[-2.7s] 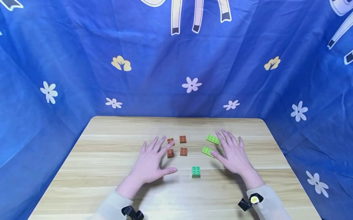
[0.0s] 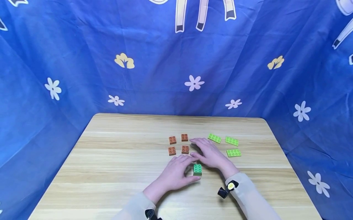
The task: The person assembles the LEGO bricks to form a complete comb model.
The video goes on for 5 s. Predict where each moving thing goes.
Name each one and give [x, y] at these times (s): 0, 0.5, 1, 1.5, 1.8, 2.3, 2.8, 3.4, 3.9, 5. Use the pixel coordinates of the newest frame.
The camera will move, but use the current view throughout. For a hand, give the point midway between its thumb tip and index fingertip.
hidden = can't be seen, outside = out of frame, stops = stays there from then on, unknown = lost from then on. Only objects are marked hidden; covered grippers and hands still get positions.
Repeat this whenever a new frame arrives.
brown square brick: [185, 150] [185, 150] [185, 150] [185, 149] [186, 149] [187, 147] [193, 146] [199, 150] [200, 157] [198, 166]
right hand: [182, 147] [179, 149] [177, 149] [175, 150] [175, 150] [177, 148] [182, 146] [188, 151] [189, 158] [187, 168]

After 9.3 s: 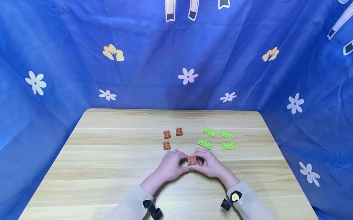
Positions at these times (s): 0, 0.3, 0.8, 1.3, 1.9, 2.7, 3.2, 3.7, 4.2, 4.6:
right hand: [179, 165] [179, 165] [183, 164] [183, 164] [191, 158] [197, 144] [196, 144] [197, 140] [196, 141] [192, 148]

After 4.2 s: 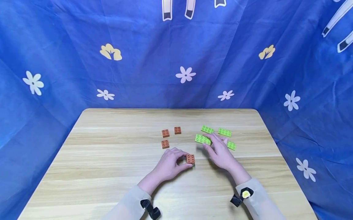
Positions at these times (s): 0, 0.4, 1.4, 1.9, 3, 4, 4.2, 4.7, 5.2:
lime green rectangular plate: [203, 140] [199, 147] [194, 157] stops
right hand: [194, 140] [190, 146] [184, 159] stops

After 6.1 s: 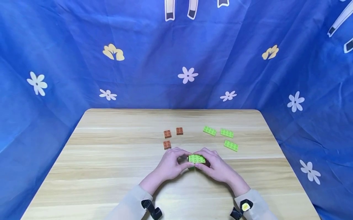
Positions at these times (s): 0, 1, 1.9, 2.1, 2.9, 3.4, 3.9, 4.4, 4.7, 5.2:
brown square brick: [167, 145] [167, 145] [167, 145] [167, 145] [167, 145] [170, 144] [175, 146] [180, 149] [183, 151] [190, 155]
left hand: [184, 161] [182, 160] [164, 146] [162, 145] [160, 144] [163, 144] [168, 146] [173, 150] [177, 151] [184, 156]

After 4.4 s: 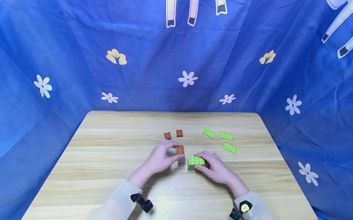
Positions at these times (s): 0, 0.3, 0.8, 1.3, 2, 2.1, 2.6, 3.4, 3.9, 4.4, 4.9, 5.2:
brown square brick: [180, 150] [183, 152] [190, 156] [192, 158] stops
left hand: [173, 151] [177, 153] [184, 157] [186, 159] stops
right hand: [186, 162] [186, 162] [185, 162] [185, 162] [185, 163] [185, 163] [185, 163] [185, 163] [185, 163] [185, 163] [189, 162] [198, 156]

